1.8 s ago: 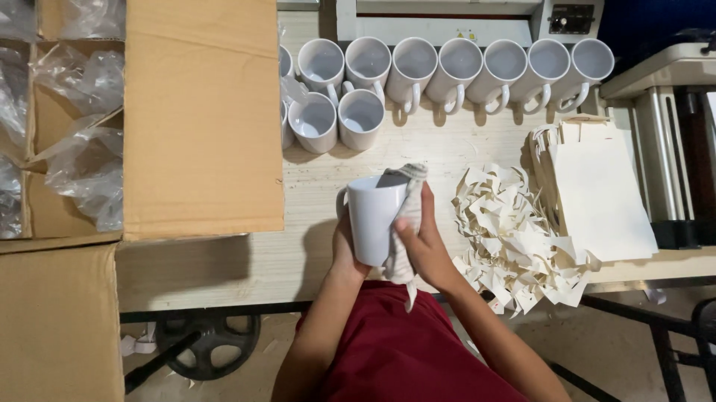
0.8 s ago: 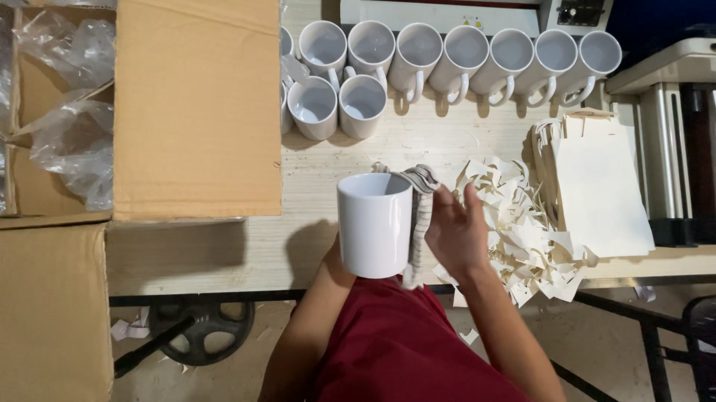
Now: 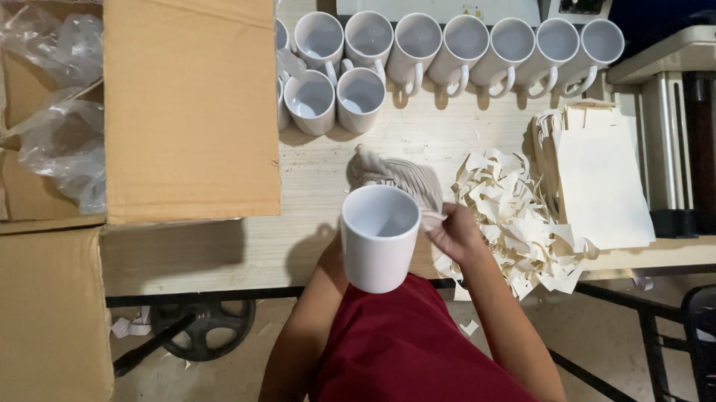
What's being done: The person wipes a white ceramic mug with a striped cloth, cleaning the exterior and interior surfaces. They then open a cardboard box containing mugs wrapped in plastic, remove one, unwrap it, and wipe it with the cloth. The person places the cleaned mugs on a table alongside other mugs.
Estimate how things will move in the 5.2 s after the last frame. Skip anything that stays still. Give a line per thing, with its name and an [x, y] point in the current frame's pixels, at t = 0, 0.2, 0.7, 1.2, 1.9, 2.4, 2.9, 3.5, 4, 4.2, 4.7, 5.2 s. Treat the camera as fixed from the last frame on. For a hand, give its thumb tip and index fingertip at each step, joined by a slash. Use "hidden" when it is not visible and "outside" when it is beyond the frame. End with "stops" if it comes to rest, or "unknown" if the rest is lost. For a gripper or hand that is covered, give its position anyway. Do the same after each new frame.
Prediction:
white ceramic mug: [379, 238] [368, 232] [390, 236] [390, 230] [394, 198] [386, 234] [398, 220] [375, 233] [388, 219] [392, 227] [391, 227] [384, 233]
striped cloth: [403, 182] [409, 207] [457, 179] [470, 170] [436, 194] [426, 195] [442, 201] [425, 211] [435, 223] [448, 223] [449, 221] [382, 289]
left hand: [322, 199]/[338, 193] [319, 202]/[335, 198] [312, 207]/[329, 202] [348, 181]/[368, 176] [339, 184]/[352, 176] [348, 181]/[358, 180] [338, 198]/[347, 177] [313, 182]/[377, 178] [349, 205]/[376, 176] [357, 216]/[382, 180] [377, 225]/[377, 176] [355, 230]/[368, 183]
right hand: [437, 206]/[418, 204] [420, 213]/[400, 220] [470, 166]/[448, 162] [498, 169]/[475, 154] [423, 215]/[411, 216] [429, 223]/[421, 217] [433, 230]/[419, 213] [413, 246]/[415, 232] [406, 247]/[389, 230] [406, 268]/[393, 255] [381, 256]/[371, 233] [384, 221]/[366, 217]

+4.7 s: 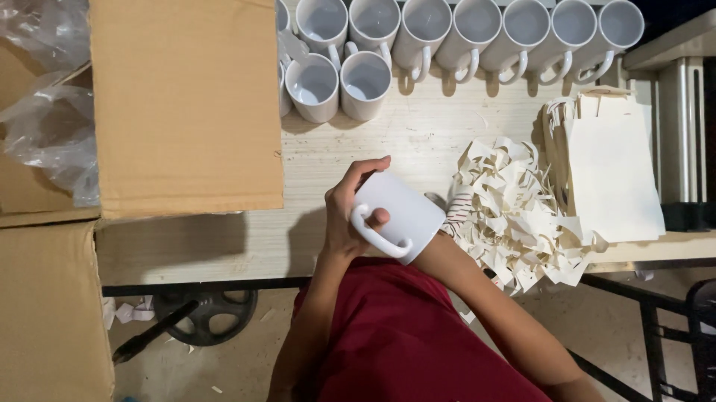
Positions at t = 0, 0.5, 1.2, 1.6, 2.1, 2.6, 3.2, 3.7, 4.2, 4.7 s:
white ceramic mug: [398, 217] [392, 223] [352, 209] [370, 226] [390, 239] [418, 180] [387, 153] [398, 154] [385, 164] [380, 156]
striped cloth: [456, 210] [386, 279] [443, 217] [430, 215] [412, 190] [403, 232] [431, 207] [434, 215] [426, 221] [410, 236]
left hand: [385, 215]/[383, 163] [362, 220]/[375, 170] [285, 177]/[338, 168] [336, 169]/[388, 172] [332, 170]/[355, 171] [372, 192]/[383, 198] [315, 167]/[344, 171] [343, 178]/[364, 169] [326, 180]/[340, 169] [330, 179]/[341, 178]
right hand: [385, 245]/[375, 221] [390, 210]/[371, 205] [436, 241]/[443, 203] [403, 255]/[402, 227] [436, 204]/[401, 202] [428, 186]/[402, 179] [395, 245]/[389, 226] [396, 244]/[397, 230] [387, 244]/[391, 218] [365, 272]/[360, 231]

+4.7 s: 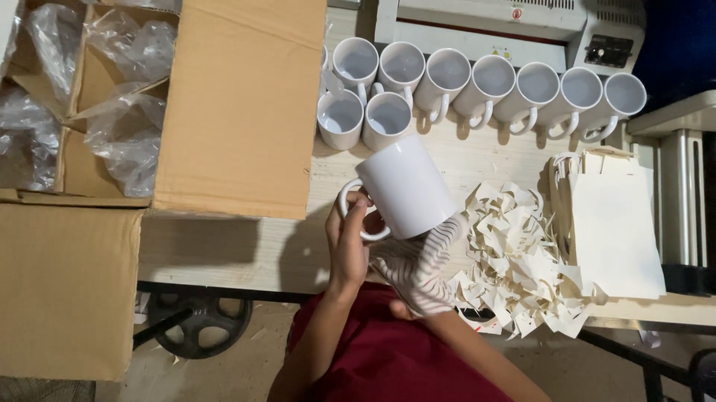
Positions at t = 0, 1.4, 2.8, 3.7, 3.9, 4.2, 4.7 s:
white ceramic mug: [405, 188] [386, 197] [379, 200] [402, 216] [396, 212] [375, 203] [365, 190]
striped cloth: [425, 266] [433, 213] [417, 234] [444, 199] [447, 199] [421, 214] [398, 207]
left hand: [358, 204]/[367, 204] [392, 221]/[380, 182] [404, 232]/[350, 183] [416, 245]/[382, 188] [414, 240]/[376, 185] [382, 206]/[369, 190] [349, 192]/[365, 190]
right hand: [379, 295]/[377, 257] [437, 211]/[433, 208] [415, 235]/[408, 219] [432, 216]/[437, 200] [439, 224]/[444, 209] [405, 250]/[407, 232] [364, 247]/[372, 234]

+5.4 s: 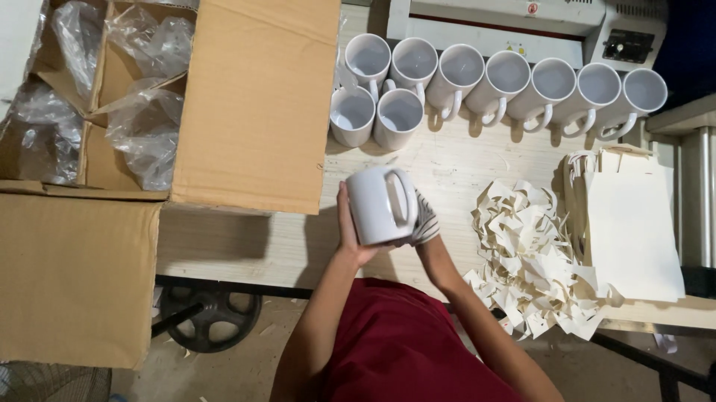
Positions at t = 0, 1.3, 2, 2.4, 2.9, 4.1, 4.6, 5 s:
white ceramic mug: [380, 205] [382, 207] [380, 210] [387, 213] [400, 223] [400, 236] [398, 234] [406, 237]
striped cloth: [423, 220] [417, 220] [403, 227] [432, 213] [398, 267] [438, 205] [429, 206] [450, 190]
left hand: [338, 186]/[378, 184] [357, 195]/[370, 190] [350, 193]/[372, 190] [373, 197]/[379, 192] [390, 209]/[391, 198] [379, 197]/[408, 218] [384, 201]/[406, 219] [384, 199]/[404, 223]
right hand: [415, 222]/[405, 206] [382, 263]/[399, 256] [400, 229]/[396, 215] [397, 271]/[399, 245] [402, 247]/[390, 229] [472, 216]/[436, 212] [451, 203]/[425, 204] [459, 201]/[448, 198]

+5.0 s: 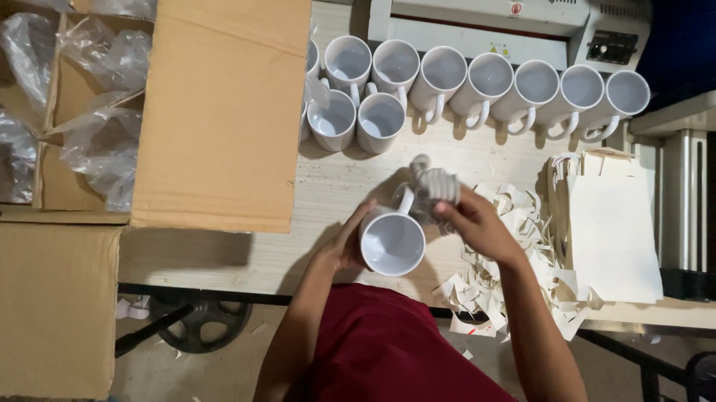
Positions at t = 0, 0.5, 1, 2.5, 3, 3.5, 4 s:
white ceramic mug: [390, 239] [368, 267] [387, 264] [422, 141] stops
striped cloth: [433, 192] [415, 225] [428, 244] [418, 240] [417, 231] stops
left hand: [366, 202]/[389, 224] [383, 224]/[385, 245] [386, 222]/[387, 243] [423, 144]/[427, 160] [423, 138]/[425, 150] [426, 137]/[431, 147] [425, 135]/[429, 145]
right hand: [441, 205]/[431, 201] [425, 244]/[431, 255] [425, 245]/[430, 252] [437, 232]/[430, 236] [441, 233]/[436, 242] [474, 120]/[473, 122] [451, 103]/[442, 108]

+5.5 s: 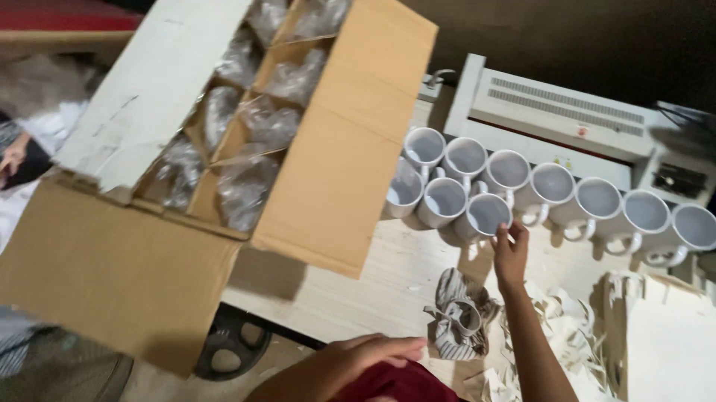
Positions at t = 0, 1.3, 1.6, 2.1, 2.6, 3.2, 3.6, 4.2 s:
cardboard box with dividers: [241, 123] [202, 116] [191, 118] [167, 124] [185, 123] [180, 125] [176, 128] [132, 137]
left hand: outside/[417, 338] [145, 123]/[141, 100] [115, 106]/[116, 87] [49, 79]/[62, 77] [82, 95]/[50, 82] [66, 98]/[55, 80] [48, 88]/[39, 83] [30, 86]/[16, 74]
right hand: [505, 227]/[510, 222] [471, 217]/[481, 213] [473, 217]/[482, 213] [469, 219]/[480, 215] [469, 220]/[480, 216] [470, 222]/[483, 217] [449, 189]/[469, 169] [139, 264]/[152, 244]

